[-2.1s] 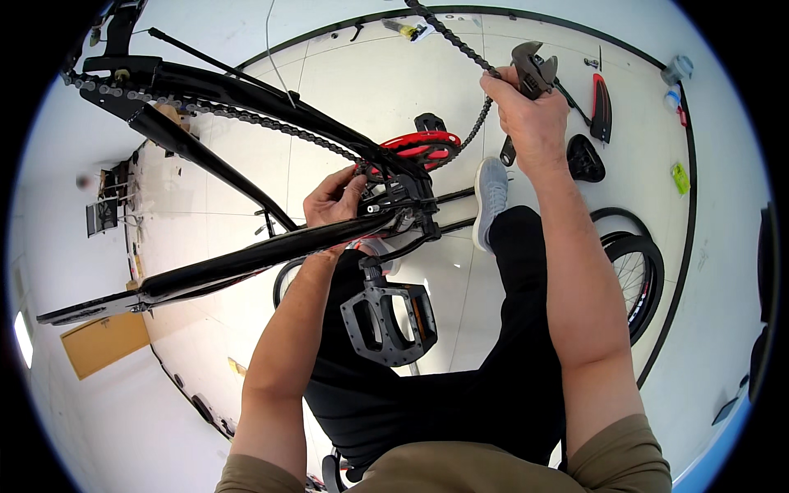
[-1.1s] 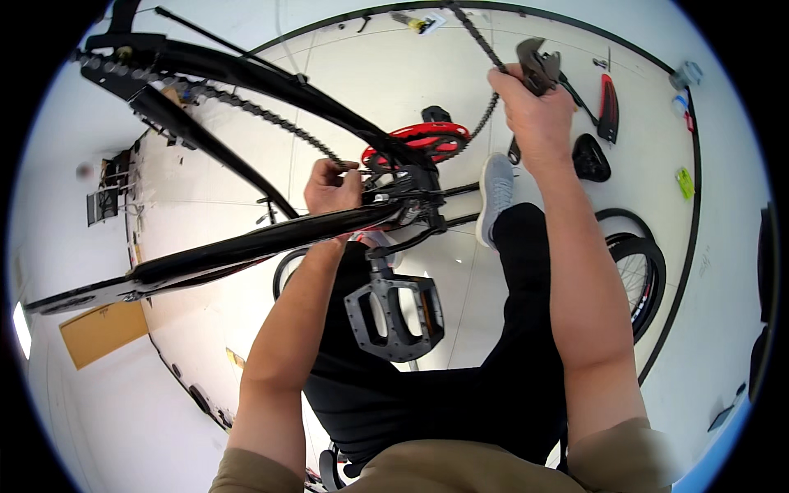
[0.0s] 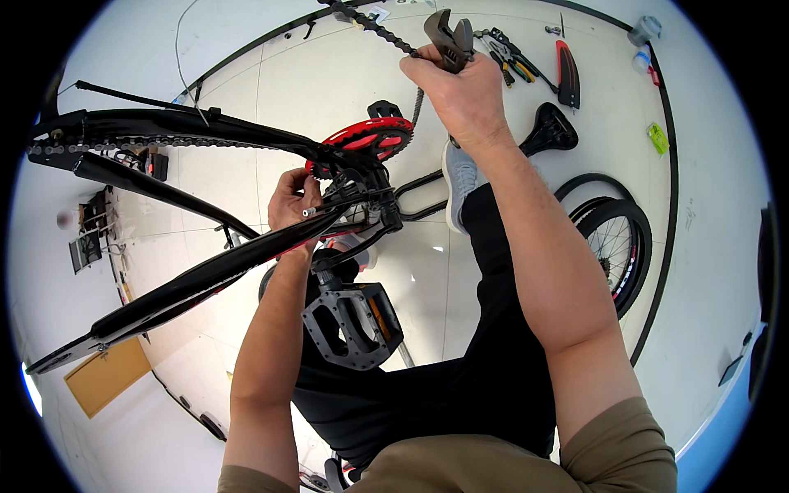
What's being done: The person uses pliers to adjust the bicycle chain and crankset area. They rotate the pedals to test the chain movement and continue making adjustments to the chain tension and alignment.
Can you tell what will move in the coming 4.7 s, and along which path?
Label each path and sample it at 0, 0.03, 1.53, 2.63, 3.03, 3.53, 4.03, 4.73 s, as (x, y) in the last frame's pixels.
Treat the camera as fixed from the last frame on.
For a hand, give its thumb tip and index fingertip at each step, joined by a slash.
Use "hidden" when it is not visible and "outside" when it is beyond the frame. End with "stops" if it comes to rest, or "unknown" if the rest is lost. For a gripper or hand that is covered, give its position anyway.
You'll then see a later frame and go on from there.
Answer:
black bicycle frame with red crankset: (339, 197) (339, 197) (358, 189) (369, 181) (391, 188) (399, 219) (377, 170) (367, 170)
bicycle chain: (265, 145) (265, 145) (305, 122) (343, 66) (356, 73) (348, 99) (277, 86) (305, 105)
adjustable wrench: (454, 55) (454, 55) (459, 142) (465, 152) (464, 136) (494, 135) (499, 179) (487, 159)
left hand: (311, 176)/(309, 174) (311, 176)/(310, 174) (330, 187)/(316, 154) (360, 187)/(341, 142) (360, 185)/(354, 141) (327, 173)/(332, 174) (334, 168)/(328, 171) (337, 185)/(329, 182)
right hand: (410, 67)/(419, 77) (410, 66)/(419, 76) (442, 143)/(446, 153) (442, 134)/(447, 137) (452, 131)/(440, 135) (479, 122)/(476, 132) (490, 130)/(486, 141) (470, 123)/(469, 120)

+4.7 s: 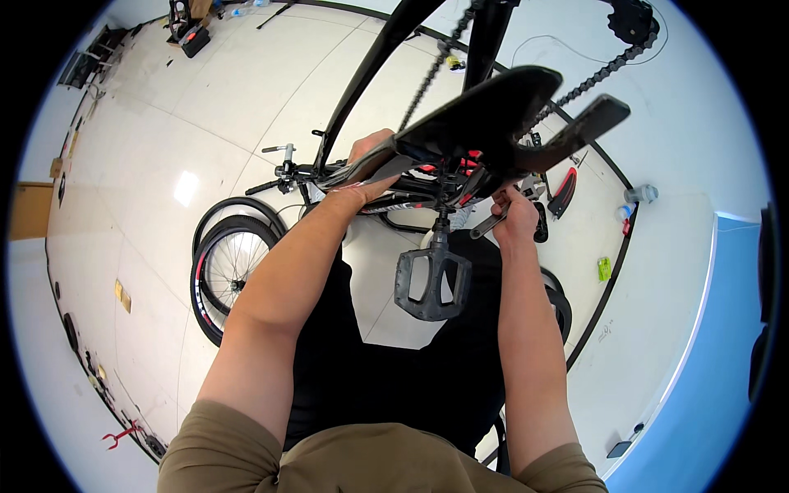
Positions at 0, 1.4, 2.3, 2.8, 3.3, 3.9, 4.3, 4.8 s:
black bicycle frame with red crankset: (432, 166) (394, 177) (390, 172) (391, 178) (393, 183) (402, 194) (435, 167) (438, 161)
bicycle chain: (422, 92) (370, 92) (367, 95) (368, 93) (373, 97) (383, 93) (469, 32) (452, 96)
adjustable wrench: (503, 213) (510, 191) (507, 193) (508, 192) (513, 194) (515, 200) (527, 202) (512, 210)
left hand: (402, 161)/(395, 154) (381, 145)/(381, 145) (382, 144)/(382, 145) (382, 144)/(381, 145) (384, 144)/(383, 146) (390, 142)/(386, 129) (413, 144)/(404, 141) (417, 154)/(410, 146)
right hand: (508, 185)/(507, 183) (531, 172)/(519, 171) (535, 174)/(516, 175) (537, 172)/(519, 173) (542, 174)/(523, 175) (549, 182)/(527, 176) (561, 183)/(540, 182) (543, 177)/(526, 180)

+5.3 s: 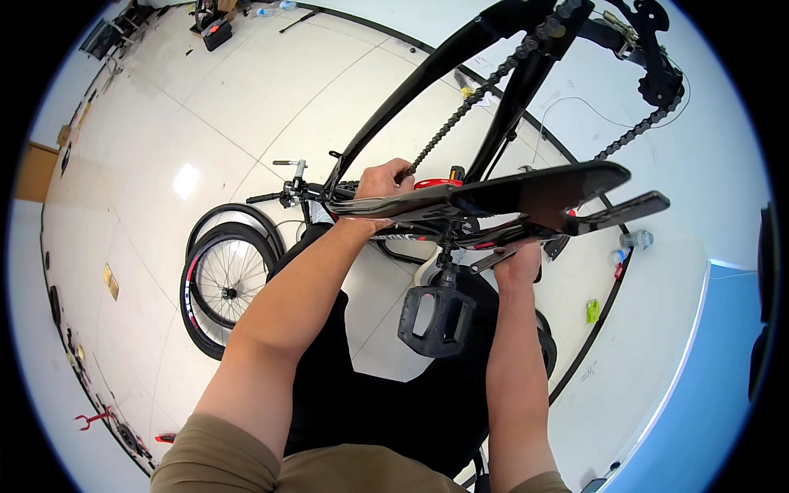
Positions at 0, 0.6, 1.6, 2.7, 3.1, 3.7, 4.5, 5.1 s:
bicycle chain: (446, 127) (438, 125) (442, 129) (469, 71) (563, 183) (562, 184) (567, 170) (568, 173)
adjustable wrench: (499, 256) (504, 247) hidden (509, 245) stops
left hand: (410, 180)/(410, 173) (409, 189)/(406, 177) (407, 183)/(407, 173) (400, 184)/(396, 175) (410, 190)/(407, 178) (400, 192)/(405, 174) (410, 185)/(408, 168) (411, 187)/(408, 168)
right hand: (535, 226)/(518, 225) (540, 228)/(522, 226) (550, 230)/(538, 221) (541, 227)/(524, 223) (540, 229)/(523, 224) (544, 229)/(527, 225) (541, 227)/(525, 222) (548, 230)/(532, 223)

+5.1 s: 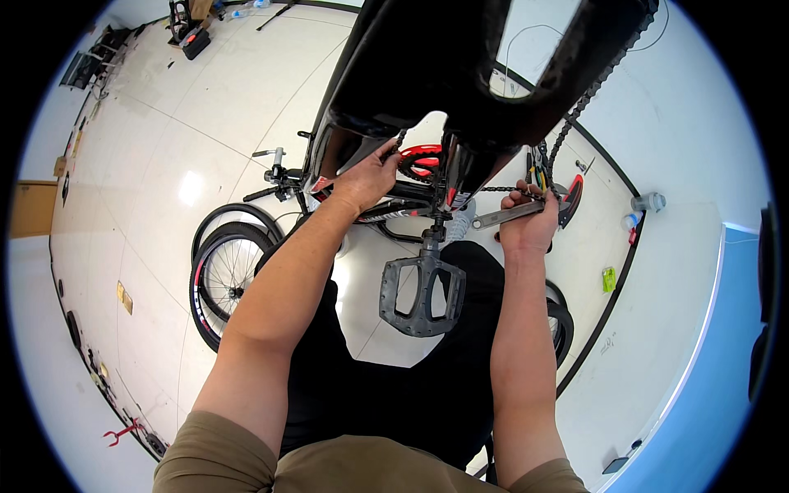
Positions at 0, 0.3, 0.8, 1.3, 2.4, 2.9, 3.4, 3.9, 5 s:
black bicycle frame with red crankset: (434, 179) (434, 178) (399, 194) (397, 193) (407, 202) stops
bicycle chain: (565, 129) (564, 127) (383, 92) (376, 94) (385, 103) (392, 101) stops
adjustable wrench: (515, 212) (519, 211) (524, 207) (525, 202) (497, 145) (488, 153) (491, 152) (532, 166) (507, 159)
right hand: (550, 193)/(533, 186) (553, 193)/(536, 186) (562, 191)/(539, 184) (559, 182)/(531, 176) (481, 141)/(472, 143) (465, 149)/(462, 146) (466, 144)/(467, 151) (523, 138)/(516, 139) (493, 138)/(480, 142)

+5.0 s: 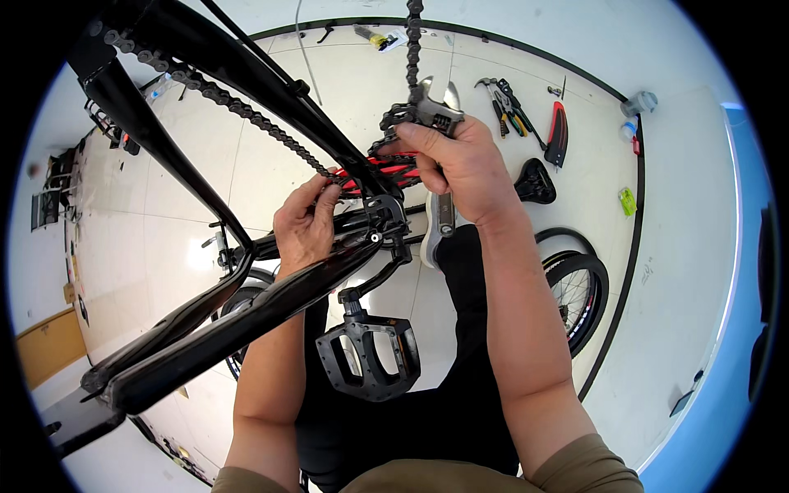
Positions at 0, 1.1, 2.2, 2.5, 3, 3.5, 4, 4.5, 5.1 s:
adjustable wrench: (438, 142) (404, 153) (449, 149) (446, 150) (447, 150) (448, 145) (447, 147) (454, 151) (456, 151)
left hand: (335, 190)/(332, 177) (350, 199)/(330, 165) (348, 198)/(324, 172) (339, 196)/(314, 164) (340, 193)/(328, 171) (337, 189)/(328, 179) (330, 189)/(328, 182) (329, 183)/(327, 177) (325, 179)/(324, 175)
right hand: (407, 126)/(397, 137) (390, 164)/(367, 152) (420, 163)/(418, 146) (417, 162)/(416, 153) (417, 159)/(419, 154) (418, 152)/(418, 147) (419, 153)/(420, 153) (424, 153)/(425, 153) (426, 154)/(427, 153)

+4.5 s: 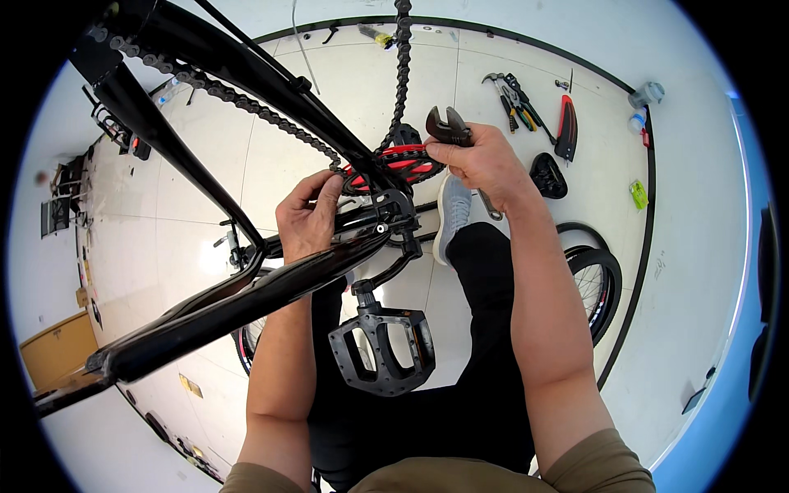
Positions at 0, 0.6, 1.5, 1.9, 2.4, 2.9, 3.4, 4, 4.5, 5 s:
black bicycle frame with red crankset: (367, 219) (368, 223) (403, 264) (302, 338) (296, 325) (303, 321) (324, 307) (328, 314) (340, 314) (331, 326)
bicycle chain: (302, 136) (301, 141) (285, 131) (224, 228) (234, 129) (301, 79) (447, 26) (453, 34) (455, 42) (455, 4)
adjustable wrench: (461, 145) (463, 146) (453, 145) (519, 150) (611, 332) (615, 375) (606, 369) (593, 389) (590, 389) (597, 383)
right hand: (430, 149)/(432, 149) (433, 149)/(433, 149) (427, 148)/(429, 150) (504, 129)/(507, 122) (619, 311)/(618, 309) (619, 357)/(623, 362) (616, 355)/(615, 351) (605, 370)/(603, 368) stops

